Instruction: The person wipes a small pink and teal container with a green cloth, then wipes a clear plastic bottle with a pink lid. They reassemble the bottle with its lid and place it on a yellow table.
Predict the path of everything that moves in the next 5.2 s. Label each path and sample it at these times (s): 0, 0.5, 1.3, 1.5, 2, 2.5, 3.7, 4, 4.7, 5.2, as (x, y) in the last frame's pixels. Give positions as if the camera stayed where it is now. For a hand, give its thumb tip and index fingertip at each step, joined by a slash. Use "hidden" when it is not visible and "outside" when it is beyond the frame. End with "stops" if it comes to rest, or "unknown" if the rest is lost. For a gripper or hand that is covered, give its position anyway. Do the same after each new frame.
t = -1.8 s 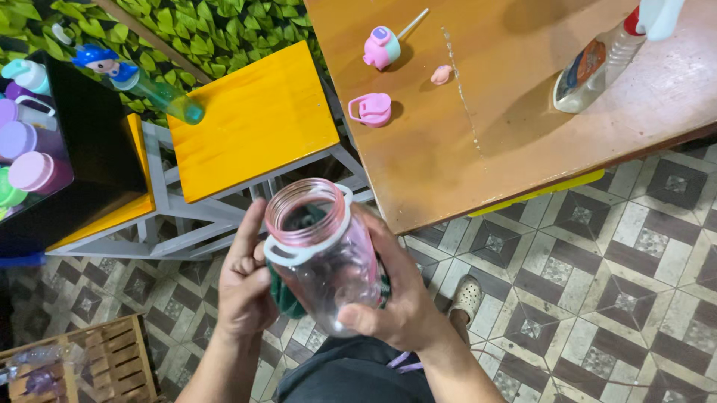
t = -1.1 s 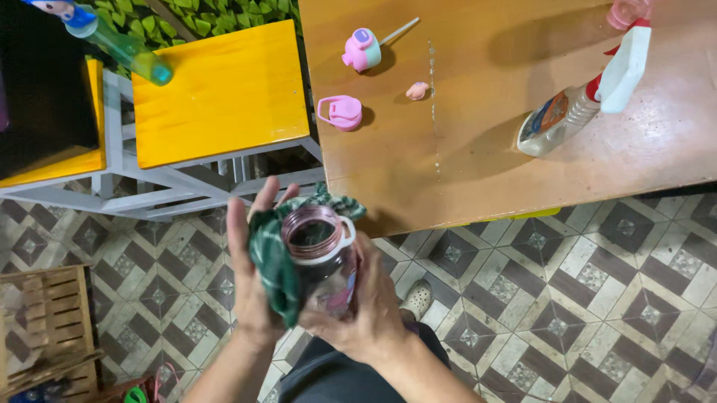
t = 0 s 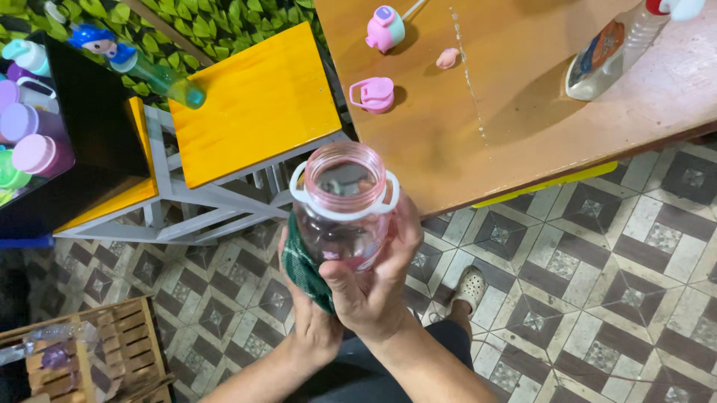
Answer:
clear bottle with cartoon print: (343, 215) (403, 211) (420, 214) (419, 199) (329, 215) (353, 231) (491, 113) (464, 89) (455, 53) (476, 60)
green checked cloth: (303, 266) (352, 257) (353, 190) (330, 223) (296, 251) (306, 191) (418, 93) (407, 65) (390, 89) (450, 99)
left hand: (320, 288)/(293, 218) (380, 253)/(368, 203) (388, 226)/(342, 172) (347, 226)/(364, 192) (305, 288)/(322, 219) (314, 221)/(329, 200) (436, 116)/(448, 97) (416, 70)/(441, 70) (437, 91)/(435, 72) (401, 43)/outside
right hand: (322, 282)/(389, 200) (400, 273)/(440, 187) (414, 254)/(447, 166) (419, 251)/(435, 154) (315, 267)/(356, 192) (374, 249)/(361, 191) (488, 147)/(514, 85) (459, 122)/(484, 67) (434, 77)/(486, 39) (450, 94)/(513, 35)

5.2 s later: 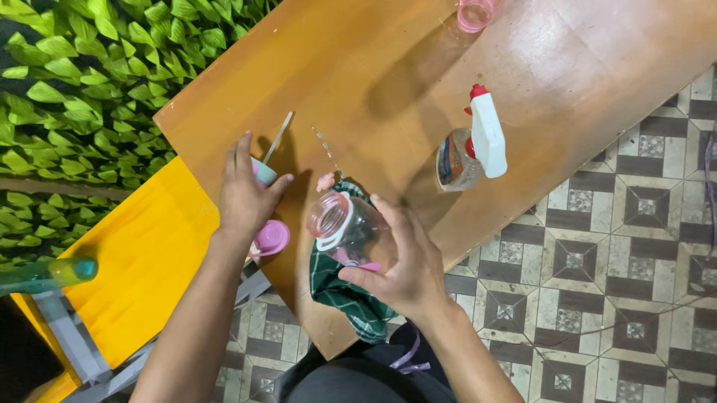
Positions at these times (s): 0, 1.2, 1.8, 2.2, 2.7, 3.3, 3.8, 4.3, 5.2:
clear bottle with cartoon print: (354, 233) (327, 299) (225, 297) (269, 251) (281, 265) (357, 289) (308, 320) (170, 360) (119, 379)
pink and teal lid with straw: (262, 172) (261, 301) (192, 297) (122, 281) (232, 267) (298, 308) (261, 357) (138, 375) (83, 400)
left hand: (282, 177)/(244, 135) (292, 331)/(267, 266) (222, 322)/(203, 266) (144, 300)/(126, 250) (259, 296)/(245, 242) (323, 335)/(302, 276) (286, 364)/(262, 321) (176, 371)/(173, 329) (147, 396)/(128, 352)
right hand: (341, 274)/(380, 198) (357, 323)/(326, 270) (275, 323)/(241, 266) (306, 285)/(294, 225) (318, 302)/(299, 244) (362, 253)/(369, 233) (338, 308)/(328, 255) (224, 372)/(190, 310) (168, 382)/(161, 305)

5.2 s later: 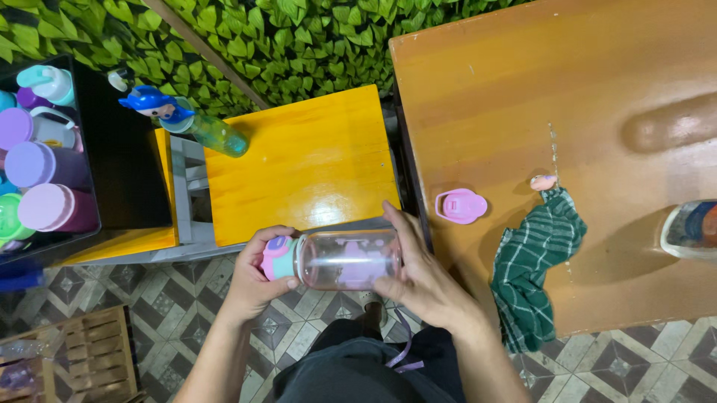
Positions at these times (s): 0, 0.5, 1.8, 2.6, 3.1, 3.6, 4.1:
clear bottle with cartoon print: (350, 260) (347, 261) (318, 235) (322, 135) (331, 124) stops
pink and teal lid with straw: (280, 259) (279, 257) (251, 223) (304, 119) (317, 107) (339, 111) (339, 111)
left hand: (301, 285)/(291, 235) (295, 279)/(289, 231) (274, 265)/(258, 216) (325, 149)/(296, 111) (338, 135)/(304, 97) (390, 225)/(377, 196) (476, 220)/(464, 184)
right hand: (375, 286)/(387, 211) (380, 278)/(385, 222) (351, 248)/(353, 205) (460, 223)/(477, 206) (462, 230)/(490, 209) (492, 237)/(515, 219) (552, 215)/(580, 178)

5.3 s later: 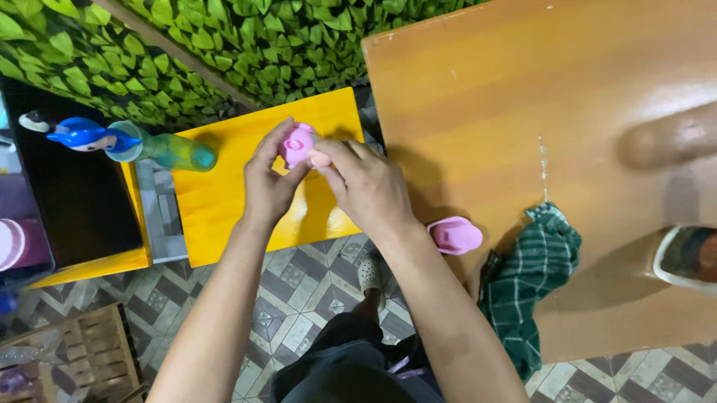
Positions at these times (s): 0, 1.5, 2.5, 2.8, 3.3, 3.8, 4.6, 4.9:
pink and teal lid with straw: (298, 146) (294, 161) stops
small peach lid topper: (319, 158) (278, 156) stops
spray bottle with white trigger head: (690, 257) (690, 257) (690, 257) (690, 257) outside outside outside outside
tall translucent pink bottle: hidden hidden outside outside outside outside (633, 201) (627, 220)
left hand: (310, 163)/(292, 123) (295, 165)/(236, 117) (501, 236)/(496, 191) (588, 246)/(609, 199) outside outside (622, 240)/(611, 220) (606, 248)/(617, 233)
right hand: (321, 168)/(321, 149) (362, 208)/(382, 158) outside outside outside outside outside outside

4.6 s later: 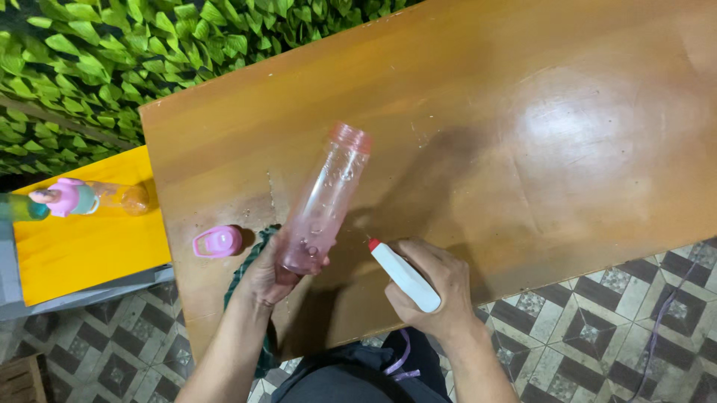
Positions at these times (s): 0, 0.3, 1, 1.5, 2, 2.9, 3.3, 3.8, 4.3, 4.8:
green checked cloth: (249, 274) (249, 274) (249, 274) (249, 274) (258, 310) outside outside outside outside (244, 378)
spray bottle with white trigger head: (406, 278) (396, 299) (477, 201) (482, 196) stops
tall translucent pink bottle: (325, 201) (316, 218) (284, 263) (193, 306) (152, 323) (288, 381) outside outside outside outside
left hand: (269, 235)/(312, 219) (252, 243)/(311, 229) (268, 329)/(286, 254) (162, 365)/(204, 301) (148, 379)/(156, 311) outside/(266, 375) outside/(306, 381) outside outside outside/(219, 368)
right hand: (397, 276)/(395, 245) (387, 304)/(381, 265) (458, 193)/(486, 161) (464, 252)/(499, 235) (249, 348)/(255, 344) outside/(326, 374) outside/(335, 360) outside/(268, 394) outside outside

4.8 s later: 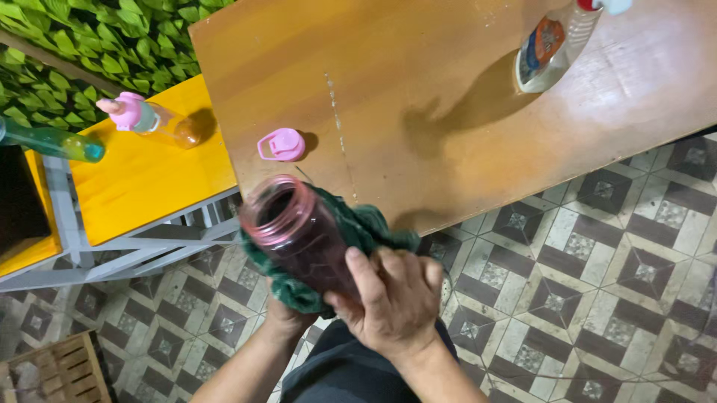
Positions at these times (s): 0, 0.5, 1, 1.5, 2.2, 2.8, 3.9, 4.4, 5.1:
green checked cloth: (330, 229) (424, 208) (303, 196) (220, 250) (300, 272) (349, 235) (348, 322) (597, 305) (279, 240)
tall translucent pink bottle: (305, 244) (371, 229) (337, 264) (281, 297) (361, 281) (375, 268) (352, 241) (383, 205) (280, 280)
left hand: (296, 276)/(308, 218) (336, 264)/(359, 231) (281, 264)/(285, 223) (214, 261)/(223, 227) (268, 260)/(288, 229) (315, 240)/(314, 213) (362, 304)/(341, 232) (440, 289)/(423, 241) (285, 274)/(289, 225)
right hand: (316, 291)/(352, 234) (404, 300)/(452, 214) (346, 338)/(392, 258) (285, 373)/(309, 304) (391, 329)/(383, 257) (400, 310)/(399, 232) (370, 317)/(408, 236) (422, 285)/(461, 206) (326, 347)/(334, 252)

